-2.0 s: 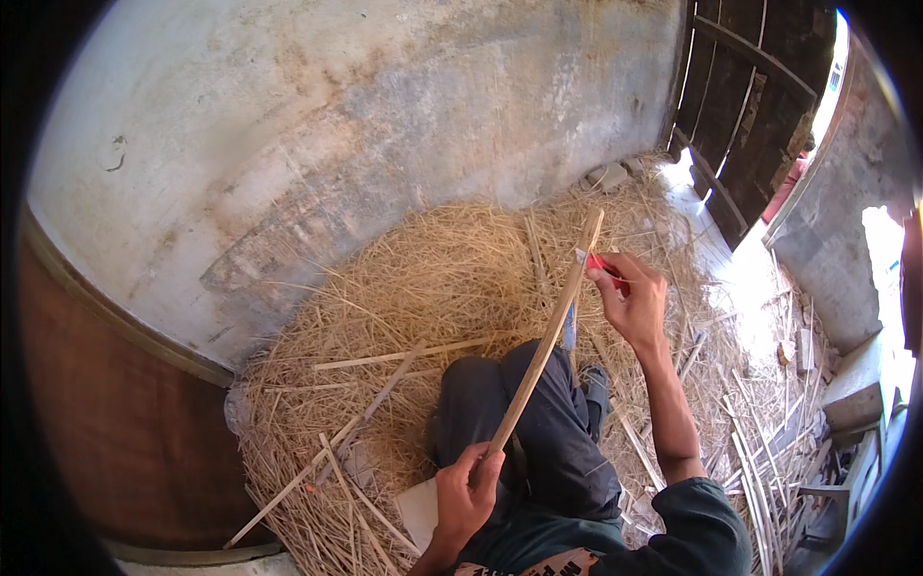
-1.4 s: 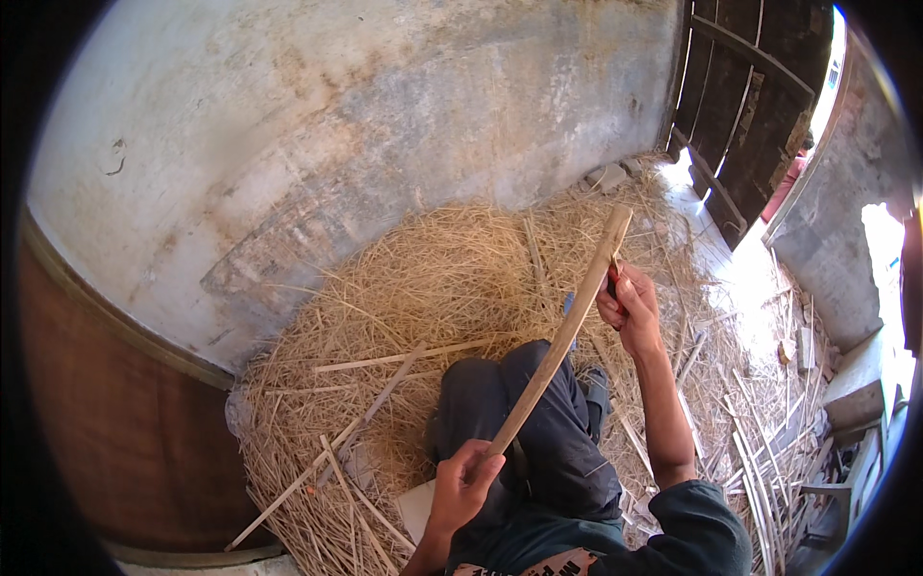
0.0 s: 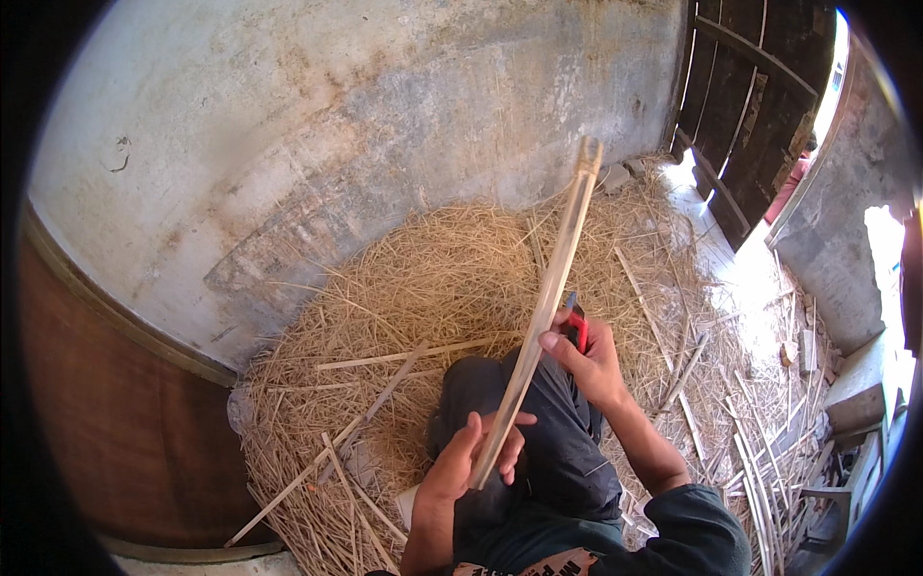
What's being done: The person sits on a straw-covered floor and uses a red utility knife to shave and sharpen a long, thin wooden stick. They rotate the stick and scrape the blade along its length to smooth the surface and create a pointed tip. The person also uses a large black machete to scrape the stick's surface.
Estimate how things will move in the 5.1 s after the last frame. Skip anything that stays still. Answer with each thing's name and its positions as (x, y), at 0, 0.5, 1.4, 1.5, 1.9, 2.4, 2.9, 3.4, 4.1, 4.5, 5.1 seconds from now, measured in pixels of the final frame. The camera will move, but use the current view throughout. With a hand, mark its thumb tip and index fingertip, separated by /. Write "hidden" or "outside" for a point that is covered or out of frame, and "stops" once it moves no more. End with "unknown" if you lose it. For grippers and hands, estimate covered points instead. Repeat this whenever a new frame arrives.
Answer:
long thin wooden stick: (545, 311) (558, 294) (558, 262) (559, 260) (546, 267) (551, 252) (552, 258) (547, 277) (539, 328) (536, 311) (522, 298)
red utility knife: (577, 327) (592, 300) (587, 303) (586, 304) (569, 330) (536, 362) (531, 367) (545, 337) (594, 270) (587, 277) (519, 374)
left hand: (469, 410)/(529, 420) (471, 427)/(508, 426) (499, 429)/(509, 435) (501, 429)/(510, 435) (507, 401)/(524, 409) (488, 396)/(505, 404) (497, 401)/(495, 401) (496, 410)/(493, 407) (493, 433)/(485, 430) (488, 429)/(486, 429) (489, 417)/(476, 412)
right hand: (546, 336)/(534, 333) (562, 305)/(552, 306) (557, 310)/(545, 308) (555, 314)/(547, 309) (534, 339)/(533, 327) (529, 376)/(534, 348) (528, 380)/(536, 354) (548, 344)/(553, 326) (589, 263)/(574, 271) (575, 282)/(577, 273) (513, 386)/(519, 364)

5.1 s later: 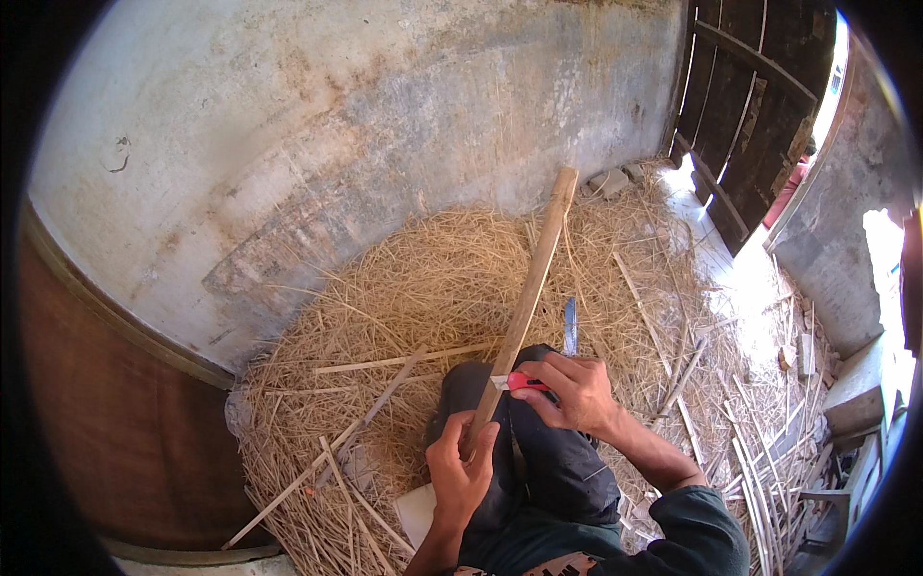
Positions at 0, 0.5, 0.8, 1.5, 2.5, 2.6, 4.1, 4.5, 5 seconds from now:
long thin wooden stick: (526, 305) (528, 312) (530, 340) (525, 322) (534, 342) (534, 342) (524, 307) (530, 309) (535, 348)
red utility knife: (524, 382) (543, 343) (580, 283) (559, 320) (579, 286) (579, 288) (522, 408) (531, 383) (583, 281)
left hand: (494, 424)/(481, 420) (495, 431)/(484, 429) (497, 448)/(488, 446) (490, 434)/(498, 441) (487, 445)/(489, 450) (486, 444)/(489, 450) (503, 434)/(507, 449) (503, 432)/(503, 449) (499, 459)/(495, 476)
right hand: (518, 393)/(524, 371) (541, 345)/(546, 333) (570, 284)/(579, 274) (550, 330)/(552, 320) (571, 293)/(574, 291) (573, 293)/(575, 292) (518, 420)/(523, 397) (528, 391)/(532, 372) (575, 287)/(583, 275)

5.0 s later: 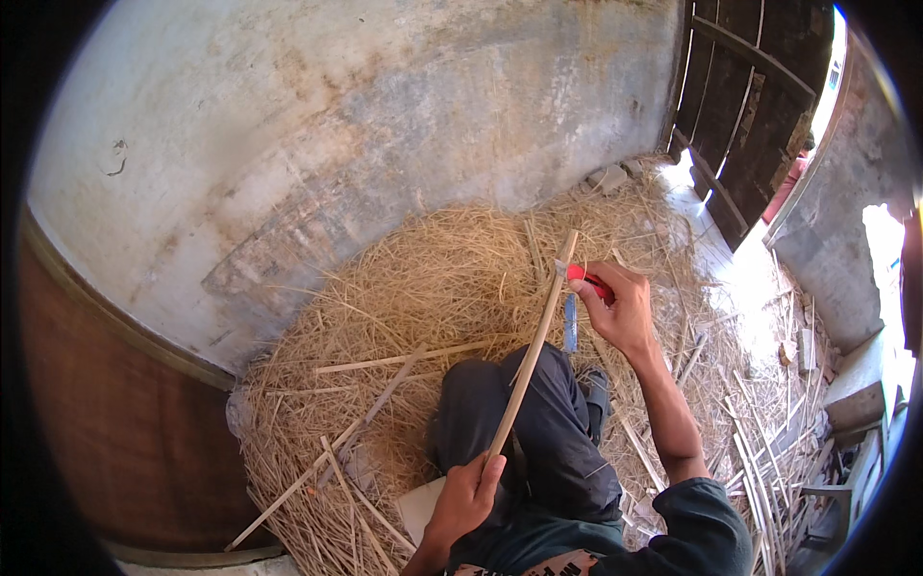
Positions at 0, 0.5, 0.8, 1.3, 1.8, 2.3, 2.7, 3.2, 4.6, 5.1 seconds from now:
long thin wooden stick: (537, 346) (527, 326) (535, 310) (530, 305) (532, 351) (519, 325) (529, 311) (540, 355) (543, 353) (527, 333)
red utility knife: (584, 278) (574, 323) (531, 398) (530, 387) (580, 282) (558, 351) (529, 396) (594, 285) (592, 285) (574, 326)
left hand: (501, 457)/(497, 474) (501, 443)/(491, 457) (509, 433)/(494, 448) (505, 428)/(494, 443) (501, 457)/(492, 472) (500, 441)/(484, 454) (510, 433)/(493, 441) (518, 461)/(499, 470) (518, 462)/(499, 462) (502, 446)/(493, 453)
right hand: (576, 284)/(584, 272) (563, 334)/(561, 323) (526, 410)/(529, 386) (527, 400)/(532, 377) (572, 287)/(577, 275) (548, 358)/(551, 341) (525, 406)/(529, 385) (585, 287)/(588, 278) (583, 290)/(587, 279) (562, 336)/(561, 325)

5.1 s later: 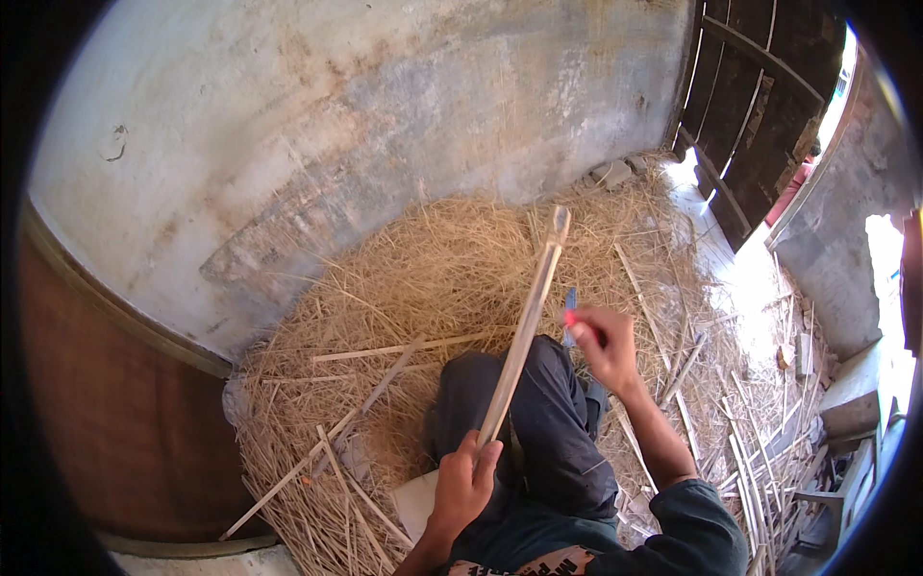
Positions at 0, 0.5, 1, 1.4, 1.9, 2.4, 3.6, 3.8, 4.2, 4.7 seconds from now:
long thin wooden stick: (528, 327) (526, 310) (537, 351) (530, 321) (526, 311) (523, 341) (427, 312) (436, 313) (427, 307) (441, 290)
red utility knife: (575, 321) (529, 382) (575, 290) (537, 358) (521, 377) (566, 289) (576, 317) (556, 352) stops
left hand: (500, 441)/(490, 447) (499, 428)/(488, 439) (506, 457)/(497, 466) (488, 435)/(500, 445) (489, 427)/(487, 432) (490, 449)/(482, 452) (421, 414)/(433, 417) (426, 412)/(439, 415) (415, 398)/(438, 406) (414, 391)/(443, 402)
right hand: (563, 331)/(563, 320) (522, 395)/(529, 374) (578, 290)/(581, 281) (539, 364)/(543, 346) (517, 389)/(522, 370) (560, 293)/(563, 280) (571, 327)/(575, 326) (562, 334)/(564, 335) (561, 371)/(566, 373) (553, 371)/(557, 370)

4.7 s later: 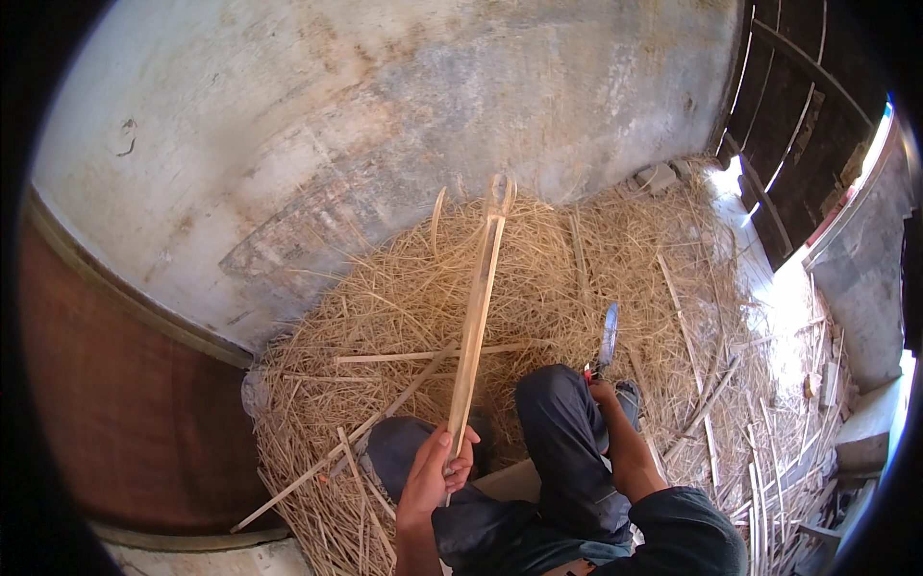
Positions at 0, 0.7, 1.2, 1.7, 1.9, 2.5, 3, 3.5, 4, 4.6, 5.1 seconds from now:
long thin wooden stick: (476, 320) (458, 326) (453, 330) (457, 335) (453, 338) (458, 341) (450, 344) (462, 340) (455, 335) (488, 325) (523, 333)
large black machete: (607, 343) (607, 342) (610, 334) (643, 351) (656, 359) (707, 377) (714, 411) (728, 352) (752, 377) (559, 427) (513, 497)
left hand: (444, 430)/(473, 440) (434, 436)/(464, 445) (435, 440)/(465, 448) (444, 446)/(474, 454) (435, 453)/(464, 459) (441, 453)/(469, 456) (438, 455)/(465, 456) (442, 448)/(468, 449) (432, 441)/(459, 445) (468, 426)/(486, 417) (499, 437)/(500, 425)
right hand: (578, 387)/(581, 385) (584, 381)/(591, 381) (599, 352)/(604, 351) (649, 334)/(656, 329) (640, 326)/(639, 327) (663, 318)/(649, 316) (628, 320)/(620, 312) (655, 309)/(651, 302) (652, 312)/(652, 308) (591, 412)/(602, 382) (557, 388)/(568, 360)

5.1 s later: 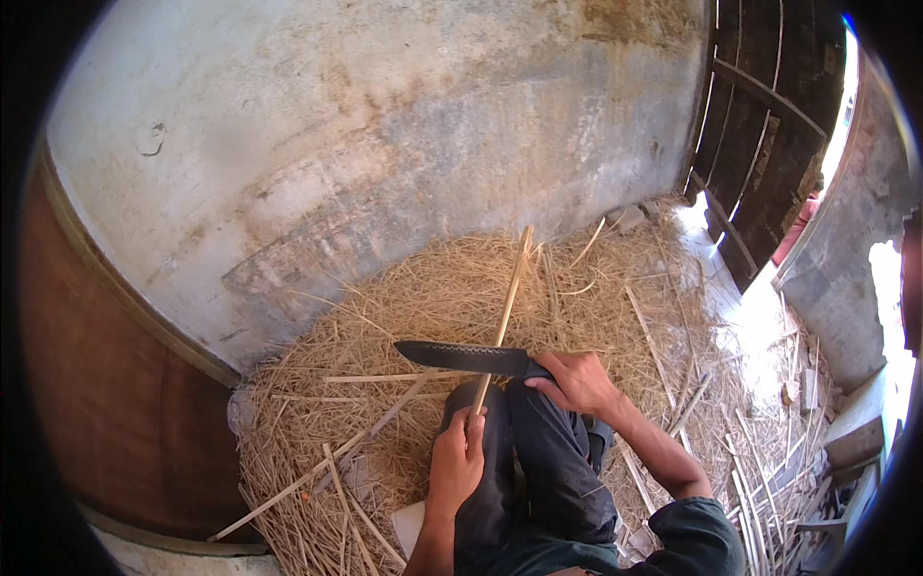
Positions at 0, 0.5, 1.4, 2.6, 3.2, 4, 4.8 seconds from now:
long thin wooden stick: (502, 328) (509, 341) (500, 361) (514, 364) (510, 364) (504, 360) (497, 365)
large black machete: (483, 360) (524, 281) (520, 298) (533, 295) (530, 287) (534, 288) (626, 243)
left hand: (481, 417)/(482, 412) (485, 431)/(482, 425) (477, 445)/(473, 436) (483, 457)/(473, 475) (478, 458)/(471, 474) (475, 455)/(468, 470) (455, 480)/(451, 499)
right hand: (533, 380)/(542, 357) (559, 323)/(572, 311) (556, 330)/(563, 331) (563, 329)/(577, 327) (550, 355)/(562, 345) (562, 324)/(573, 317) (628, 270)/(631, 276)

